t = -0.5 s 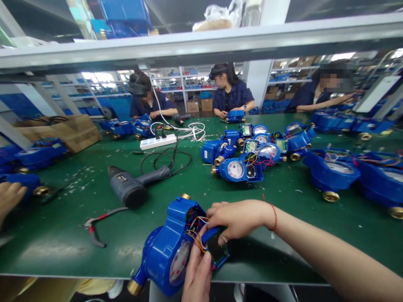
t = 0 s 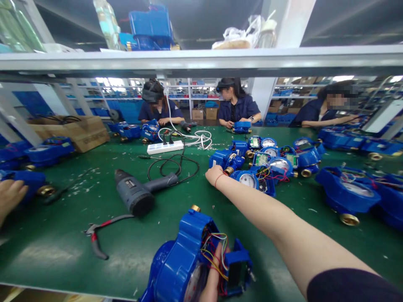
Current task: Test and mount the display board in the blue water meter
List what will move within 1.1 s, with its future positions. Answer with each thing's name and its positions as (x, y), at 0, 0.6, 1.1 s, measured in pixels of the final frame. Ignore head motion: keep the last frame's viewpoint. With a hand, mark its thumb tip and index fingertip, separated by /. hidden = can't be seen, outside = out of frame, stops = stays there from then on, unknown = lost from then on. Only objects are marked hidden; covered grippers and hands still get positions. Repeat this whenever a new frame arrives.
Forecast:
green display board in blue holder: (235, 268) (242, 269) (243, 270)
red-handled screwdriver: hidden (227, 191) (252, 198)
right hand: (200, 182)/(201, 175) (221, 164)/(222, 164) (248, 194)/(244, 201)

